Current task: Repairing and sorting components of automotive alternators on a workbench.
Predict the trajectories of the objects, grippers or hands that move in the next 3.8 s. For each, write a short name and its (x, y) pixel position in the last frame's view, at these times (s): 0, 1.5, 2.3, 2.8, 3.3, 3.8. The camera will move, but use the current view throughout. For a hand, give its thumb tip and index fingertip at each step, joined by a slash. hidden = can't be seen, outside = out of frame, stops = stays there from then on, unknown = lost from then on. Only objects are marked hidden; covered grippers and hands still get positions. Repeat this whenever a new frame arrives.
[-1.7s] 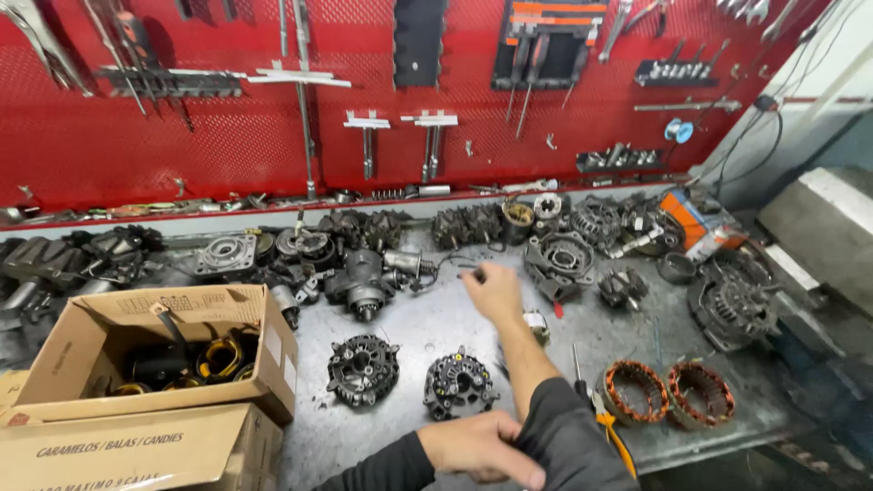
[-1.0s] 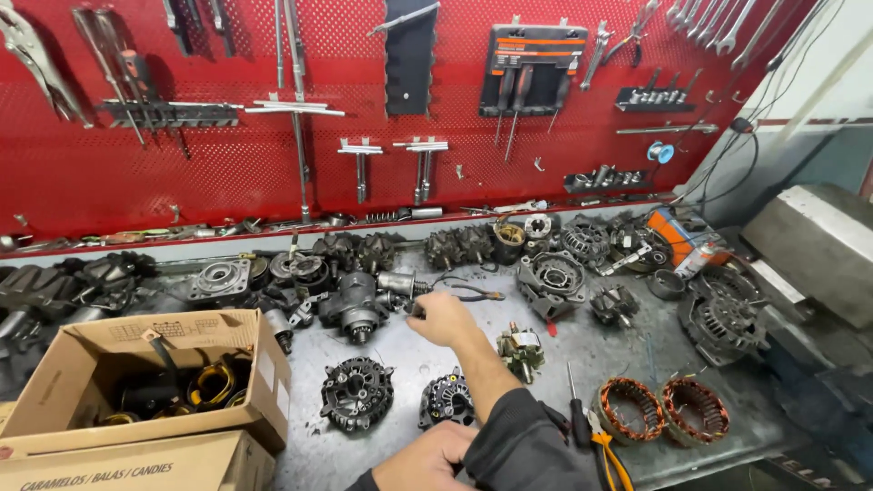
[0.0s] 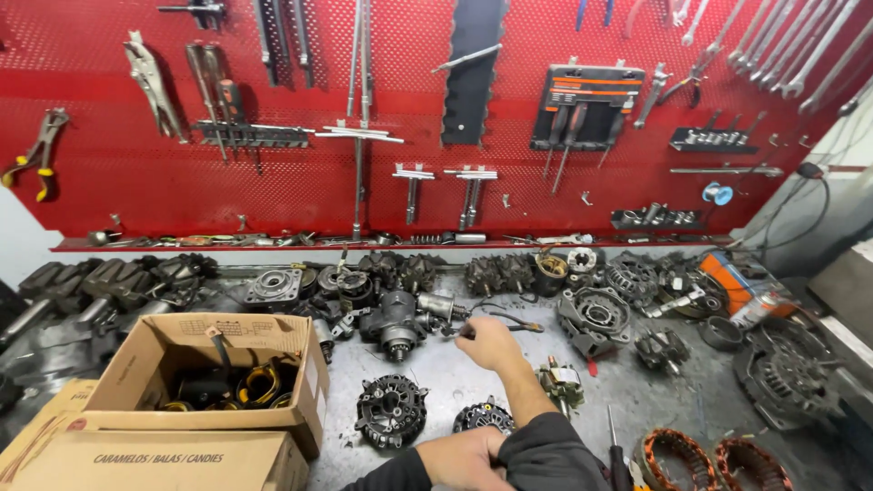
small dark metal socket: (467, 330) (457, 368) (559, 272) (618, 217) hidden hidden
left hand: (516, 489)/(522, 486) (482, 429)/(473, 425) (480, 388)/(468, 394) unknown
right hand: (459, 343)/(463, 337) (454, 347)/(452, 356) (506, 290)/(500, 314) (628, 211)/(617, 220) (598, 212)/(593, 232) (466, 255)/(480, 262)

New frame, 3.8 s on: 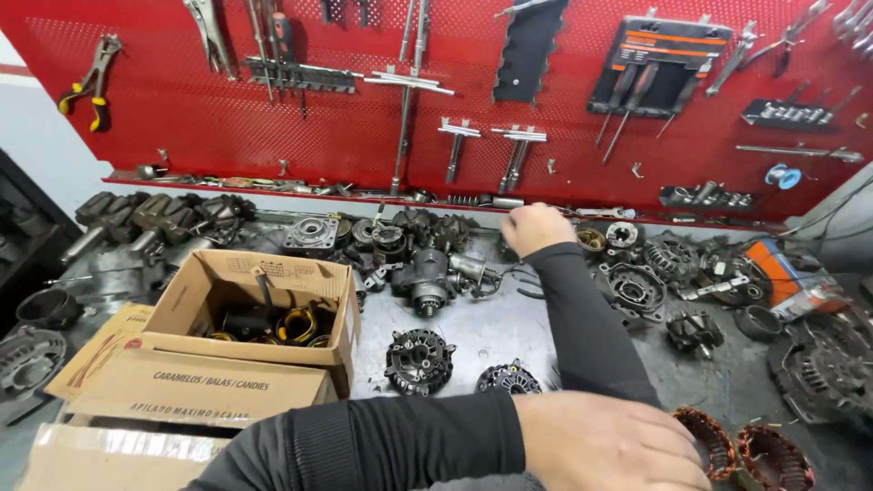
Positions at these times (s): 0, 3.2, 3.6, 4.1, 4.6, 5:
black plastic bin of screws: hidden outside outside outside (615, 51) (540, 360)
right hand: (501, 218)/(515, 227) outside outside outside unknown

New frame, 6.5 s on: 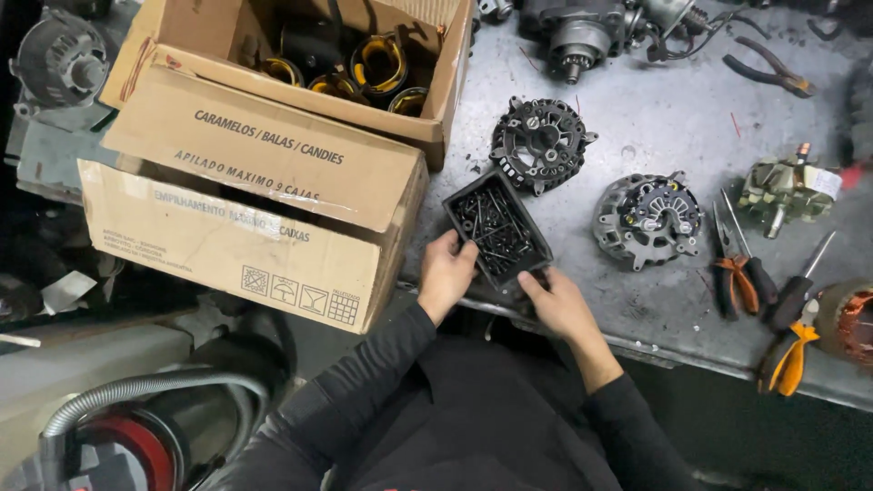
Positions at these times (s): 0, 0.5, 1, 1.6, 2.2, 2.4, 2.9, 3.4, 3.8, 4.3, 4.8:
small steel bolt: hidden hidden hidden hidden hidden hidden hidden (542, 232) (572, 296) (594, 308) (738, 251)
left hand: (474, 243)/(477, 246) (476, 251)/(449, 237) (583, 338)/(562, 316) (538, 296)/(519, 286) (501, 290)/(479, 255) (478, 267)/(463, 250) (521, 238)/(518, 240) (533, 234)/(533, 226) (569, 300)/(576, 293) (568, 305)/(582, 311) (561, 291)/(567, 288)
right hand: (523, 279)/(529, 284) (544, 309)/(539, 310) (604, 339)/(595, 333) (699, 348)/(682, 345) (581, 323)/(576, 313) (549, 333)/(546, 323) (566, 333)/(561, 325) (587, 340)/(583, 331) (602, 330)/(605, 307) (607, 300)/(591, 292) (747, 260)/(740, 250)

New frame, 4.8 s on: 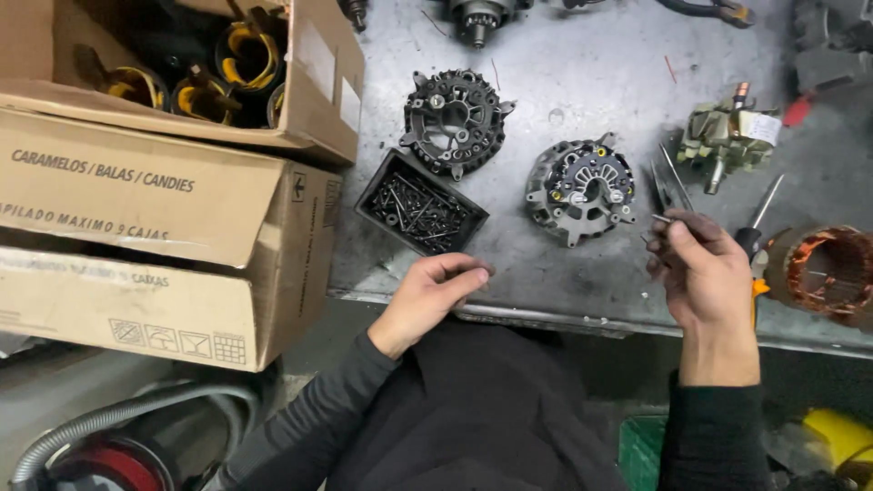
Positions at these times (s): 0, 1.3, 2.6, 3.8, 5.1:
left hand: (480, 278)/(490, 273) (484, 273)/(491, 267) (507, 274)/(509, 274) (529, 281)/(529, 280) (412, 224)/(411, 227)
right hand: (671, 228)/(665, 218) (646, 185)/(647, 179) (637, 197)/(640, 200) (627, 209)/(634, 207) (643, 196)/(644, 195)

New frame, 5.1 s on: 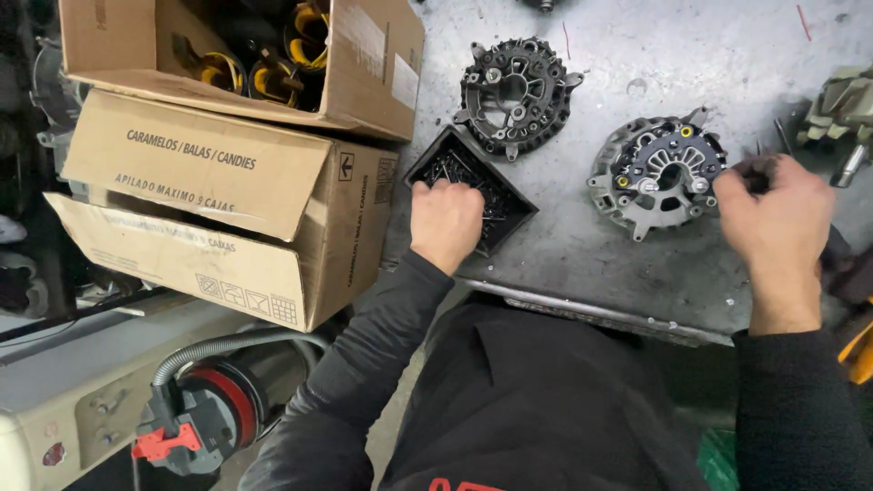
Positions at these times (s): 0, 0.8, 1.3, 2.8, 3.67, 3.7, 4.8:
left hand: (466, 208)/(464, 212) (447, 217)/(406, 190) (446, 214)/(416, 193) (450, 215)/(423, 193) (452, 218)/(437, 206) stops
right hand: (734, 178)/(737, 176) (512, 263)/(493, 231) (504, 244)/(485, 209) (493, 246)/(492, 195) (494, 228)/(490, 197) (493, 227)/(487, 194) (491, 227)/(479, 193)

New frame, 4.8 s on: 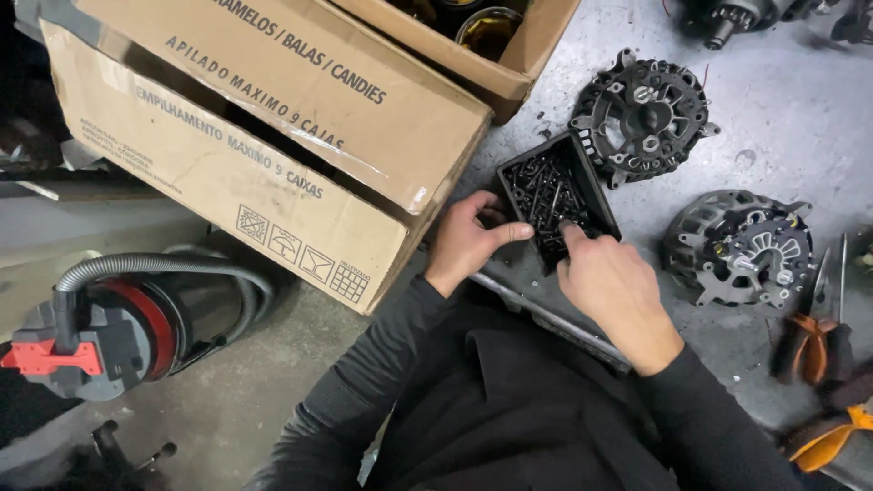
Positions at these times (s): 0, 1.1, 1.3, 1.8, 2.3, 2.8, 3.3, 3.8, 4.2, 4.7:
right hand: (567, 259)/(566, 220) (542, 228)/(517, 189) (560, 244)/(546, 216) (563, 252)/(555, 226) (561, 250)/(551, 210) (551, 243)/(539, 210) (544, 217)/(538, 192) (543, 218)/(544, 161) (548, 232)/(552, 185) (545, 239)/(547, 193)

